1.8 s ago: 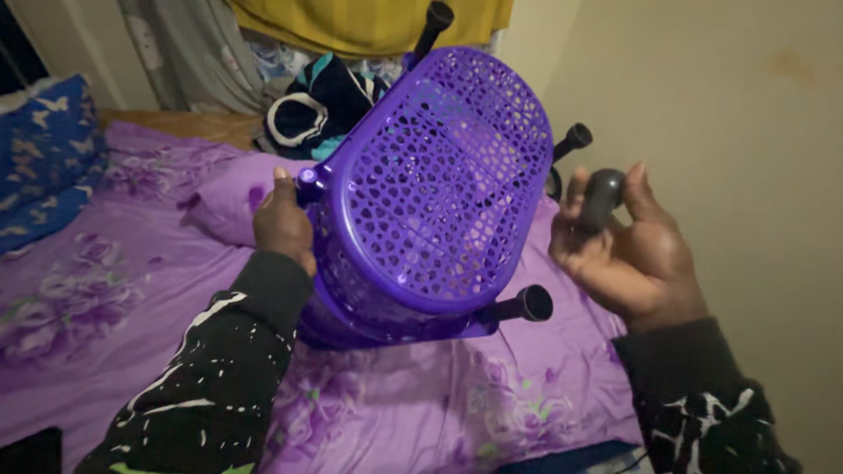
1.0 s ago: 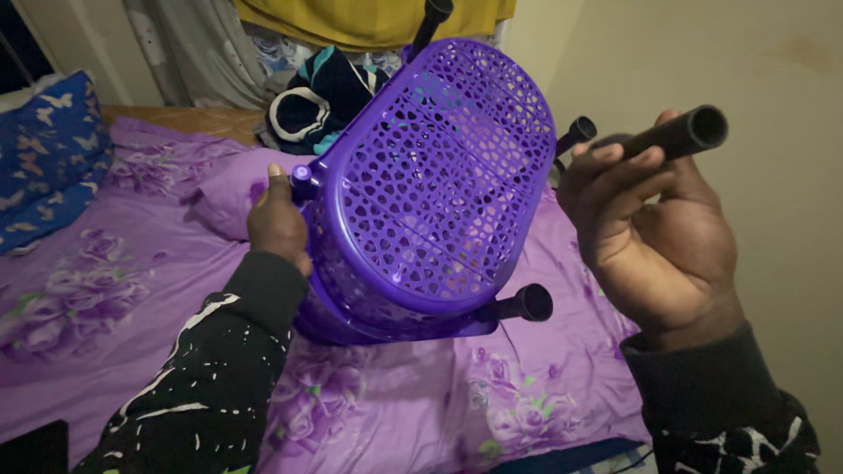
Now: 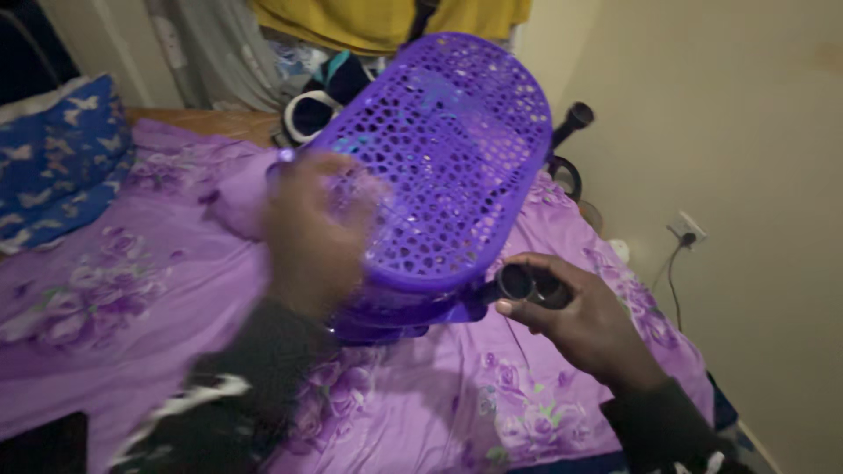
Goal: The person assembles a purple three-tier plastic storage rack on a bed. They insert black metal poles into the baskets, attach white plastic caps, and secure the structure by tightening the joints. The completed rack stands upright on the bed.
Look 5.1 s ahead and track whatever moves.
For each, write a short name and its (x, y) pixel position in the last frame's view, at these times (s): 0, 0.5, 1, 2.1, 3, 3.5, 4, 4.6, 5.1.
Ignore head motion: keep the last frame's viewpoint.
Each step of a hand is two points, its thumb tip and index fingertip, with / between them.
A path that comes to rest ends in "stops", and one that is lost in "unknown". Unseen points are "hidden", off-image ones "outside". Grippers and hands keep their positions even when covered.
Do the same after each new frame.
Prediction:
purple three-tier plastic rack: (421, 187) (413, 183) (410, 175) (409, 174) (403, 174) (405, 178) (407, 175) (415, 167) (398, 174)
short black plastic leg: (551, 290) (532, 294) hidden hidden hidden (529, 279) (576, 294) (514, 287) (502, 284)
short black plastic leg: (506, 284) (508, 277) (504, 272) (500, 260) (502, 261) (504, 263) (568, 219) (503, 216) (423, 176)
left hand: (370, 199)/(341, 172) (470, 289)/(466, 211) (467, 281)/(466, 207) (460, 268)/(461, 198) (461, 271)/(460, 198) (464, 272)/(461, 197) (463, 275)/(461, 199) (485, 255)/(490, 193) (451, 190)/(439, 177)
right hand: (502, 311)/(507, 273) (481, 286)/(498, 263) (485, 288)/(494, 264) (474, 254)/(486, 242) (474, 263)/(492, 246) (470, 270)/(502, 244) (582, 215)/(542, 226) (510, 211)/(476, 237) (496, 194)/(480, 234)

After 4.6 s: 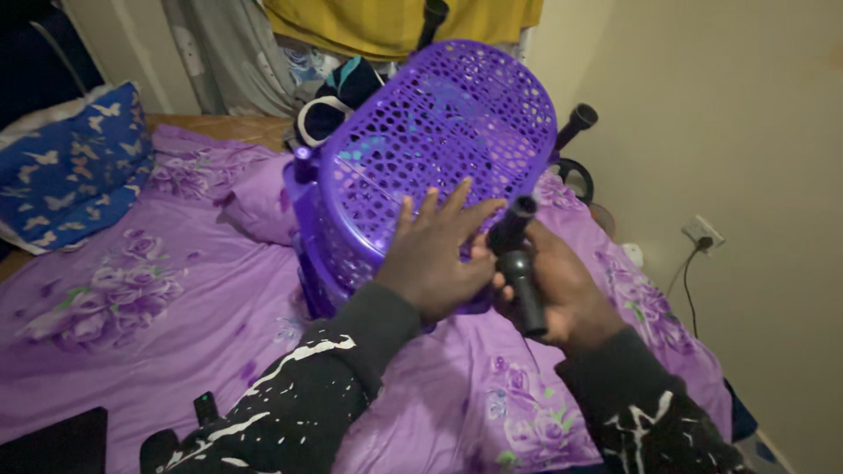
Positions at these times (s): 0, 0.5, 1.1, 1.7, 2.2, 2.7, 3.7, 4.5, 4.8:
purple three-tier plastic rack: (421, 178) (405, 186) (405, 186) (405, 186) (343, 197) (370, 214) (412, 263) stops
short black plastic leg: (524, 292) (511, 290) (481, 213) (412, 205) (305, 203) (244, 175) (408, 169) hidden hidden
short black plastic leg: (511, 224) (436, 193) (434, 220) (398, 225) (283, 222) (200, 190) (380, 148) (519, 190) (468, 218)
left hand: (494, 262)/(497, 199) (458, 197)/(445, 185) (455, 229)/(458, 197) (429, 225)/(421, 199) (322, 224)/(312, 199) (258, 193)/(254, 176) (421, 157)/(403, 154) (532, 209)/(513, 166) (478, 225)/(478, 204)
right hand: (518, 217)/(485, 243) (503, 200)/(488, 240) (500, 175)/(471, 195) (553, 167)/(547, 177) (494, 116)/(480, 124) (505, 158)/(489, 164) (533, 220)/(524, 216) (571, 170)/(598, 156) (502, 173)/(532, 151)

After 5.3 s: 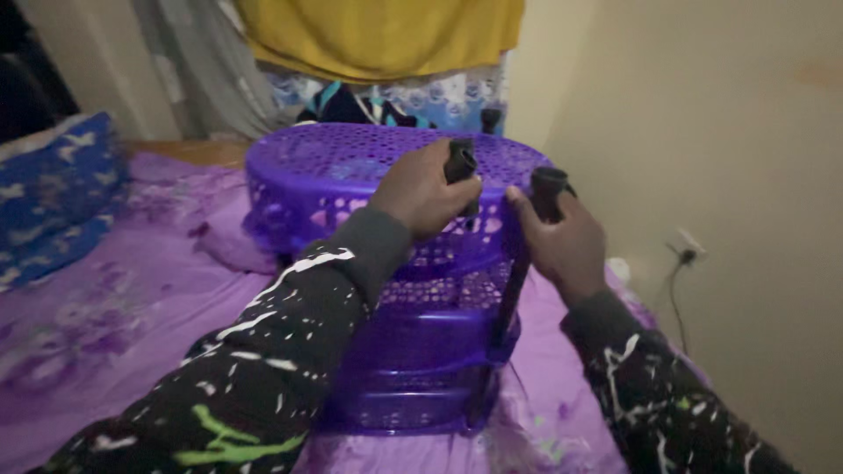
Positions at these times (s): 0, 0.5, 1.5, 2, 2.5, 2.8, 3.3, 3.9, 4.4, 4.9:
purple three-tier plastic rack: (402, 276) (402, 265) (406, 278) (410, 279) (410, 279) (410, 279) (433, 270) (438, 272) (405, 293) (388, 295)
short black plastic leg: (460, 165) (488, 223) (466, 190) (454, 199) (438, 199) (454, 214) (473, 232) (446, 166) (377, 159) (356, 180)
short black plastic leg: (548, 194) (578, 205) (511, 176) (488, 217) (474, 199) (537, 215) (582, 212) (523, 178) (407, 197) (329, 248)
short black plastic leg: (490, 121) (490, 121) (490, 121) (490, 121) (490, 121) (490, 121) (559, 117) (585, 122) (481, 167) (444, 186)
left hand: (482, 182)/(466, 166) (507, 244)/(492, 205) (490, 201)/(486, 191) (485, 172)/(501, 177) (465, 165)/(472, 170) (491, 197)/(490, 203) (511, 223)/(505, 233) (485, 163)/(480, 169) (411, 158)/(406, 156) (383, 198)/(371, 186)
right hand: (512, 193)/(538, 187) (542, 190)/(558, 196) (491, 167)/(494, 167) (482, 200)/(469, 176) (556, 136)/(550, 133) (539, 134)/(544, 120) (508, 121)/(513, 117) (557, 69)/(545, 101) (467, 139)/(492, 137) (468, 161)/(495, 151)

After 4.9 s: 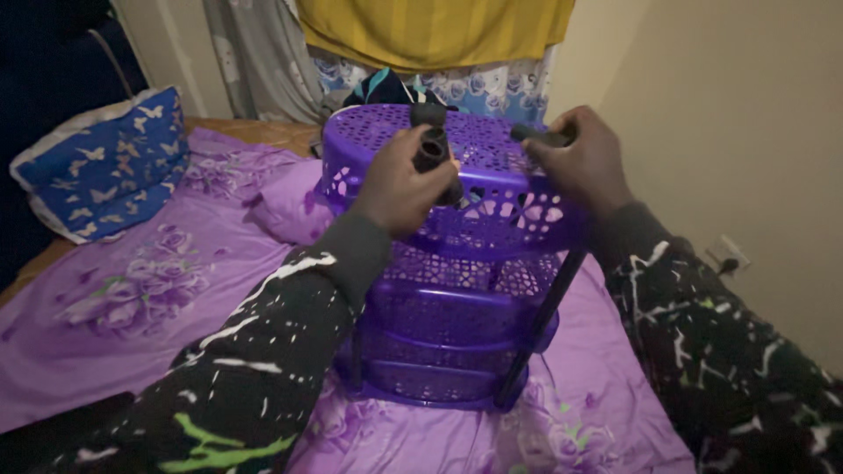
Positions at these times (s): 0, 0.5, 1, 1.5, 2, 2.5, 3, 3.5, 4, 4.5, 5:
purple three-tier plastic rack: (450, 257) (454, 256) (455, 249) (519, 211) (500, 215) (450, 275) (455, 281) (440, 270) (380, 284) (385, 255) (393, 226)
short black plastic leg: (429, 147) (440, 140) (421, 130) (431, 157) (437, 206) (374, 209) (415, 197) (461, 175) (425, 214) (432, 193) (529, 206)
short black plastic leg: (445, 178) (448, 182) (451, 186) (454, 191) (461, 236) (402, 233) (440, 226) (486, 211) (440, 242) (447, 223) (555, 230)
short black plastic leg: (543, 136) (641, 231) (558, 285) (563, 198) (537, 173) (465, 208) (480, 227) (523, 210) (464, 217) (547, 203) (586, 210)
left hand: (454, 166)/(441, 155) (457, 163)/(439, 145) (442, 151)/(422, 131) (460, 173)/(454, 164) (467, 214)/(459, 219) (404, 217)/(395, 216) (440, 203)/(439, 203) (493, 191)/(490, 191) (445, 228)/(440, 223) (451, 208)/(440, 203) (558, 210)/(555, 209)
right hand: (531, 141)/(559, 132) (622, 213)/(622, 219) (530, 291)/(529, 288) (519, 198)/(524, 202) (498, 157)/(501, 165) (444, 197)/(439, 202) (454, 216)/(443, 222) (535, 180)/(522, 187) (460, 196)/(451, 207) (525, 218)/(523, 226) (556, 223)/(549, 214)

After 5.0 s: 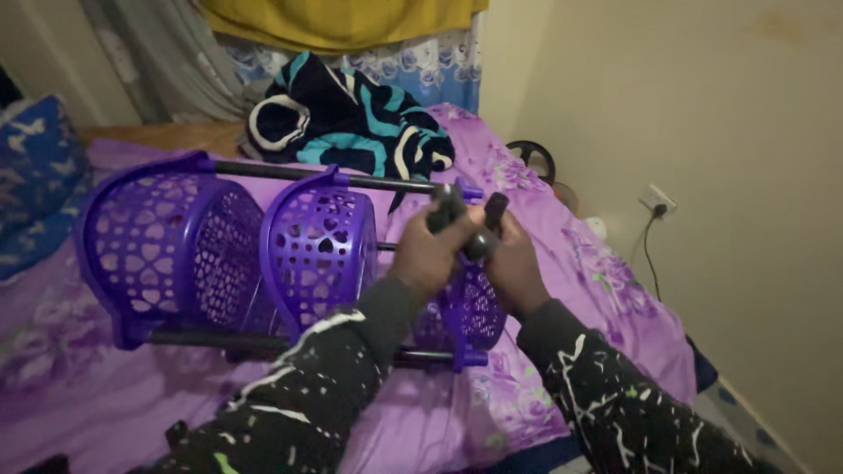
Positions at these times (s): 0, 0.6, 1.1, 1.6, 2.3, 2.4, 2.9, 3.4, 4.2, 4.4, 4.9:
purple three-tier plastic rack: (296, 257) (296, 257) (296, 257) (304, 252) (316, 243) (311, 242) (324, 244) (323, 242) (322, 245) stops
short black plastic leg: (443, 211) (434, 221) (433, 212) (387, 257) (401, 262) (399, 258) (393, 254) (391, 254) (394, 252) (402, 248) (430, 254)
short black plastic leg: (472, 233) (469, 229) (465, 222) (467, 201) (498, 243) (500, 248) (495, 259) (513, 267) (510, 274) (509, 275) (494, 272)
short black plastic leg: (494, 215) (506, 255) (494, 260) (491, 231) (537, 249) (541, 250) (525, 269) (552, 266) (544, 275) (544, 276) (531, 273)
left hand: (470, 213)/(471, 208) (465, 220)/(467, 217) (465, 217)/(466, 212) (413, 275)/(409, 265) (428, 281)/(409, 268) (425, 280)/(408, 264) (412, 275)/(406, 262) (411, 278)/(403, 263) (415, 278)/(407, 263) (414, 272)/(411, 259) (442, 277)/(435, 264)
right hand: (473, 224)/(467, 213) (501, 235)/(485, 230) (479, 234)/(464, 224) (482, 209)/(465, 207) (512, 242)/(500, 234) (516, 244)/(502, 236) (503, 260)/(500, 254) (524, 263)/(524, 257) (519, 275)/(519, 264) (518, 276)/(522, 262) (504, 278)/(505, 262)

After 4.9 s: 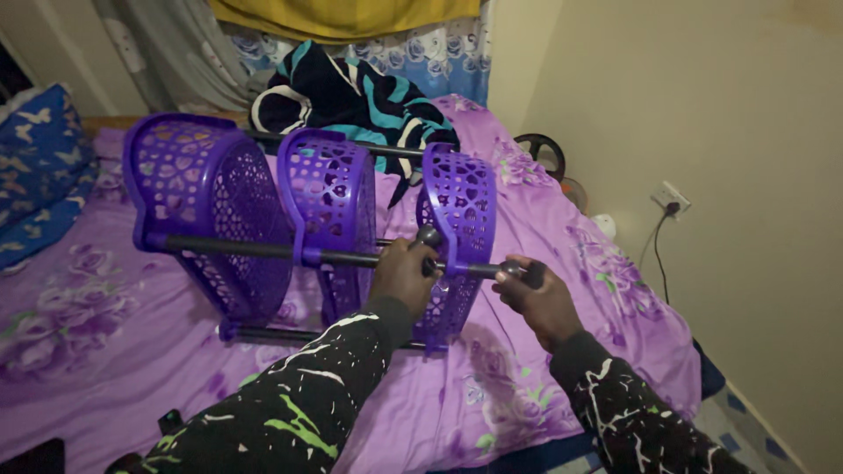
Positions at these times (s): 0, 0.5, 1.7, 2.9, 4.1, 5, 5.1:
purple three-tier plastic rack: (314, 234) (314, 233) (316, 234) (351, 256) (341, 305) (352, 292) (352, 295)
short black plastic leg: (429, 250) (427, 253) (417, 246) (377, 299) (475, 342) stops
short black plastic leg: (495, 271) (491, 273) (511, 226) stops
short black plastic leg: (533, 275) (534, 281) (492, 326) (481, 252) (507, 314) (512, 370) (519, 373)
left hand: (441, 274)/(434, 261) (440, 276)/(432, 260) (413, 271)/(424, 255) (378, 323)/(381, 311) (476, 392)/(472, 361) (481, 378)/(477, 363) (482, 380)/(478, 364)
right hand: (504, 279)/(508, 262) (513, 274)/(511, 267) (477, 335)/(469, 337) (460, 255)/(470, 262) (492, 319)/(492, 326) (496, 379)/(499, 367) (506, 387)/(512, 367)

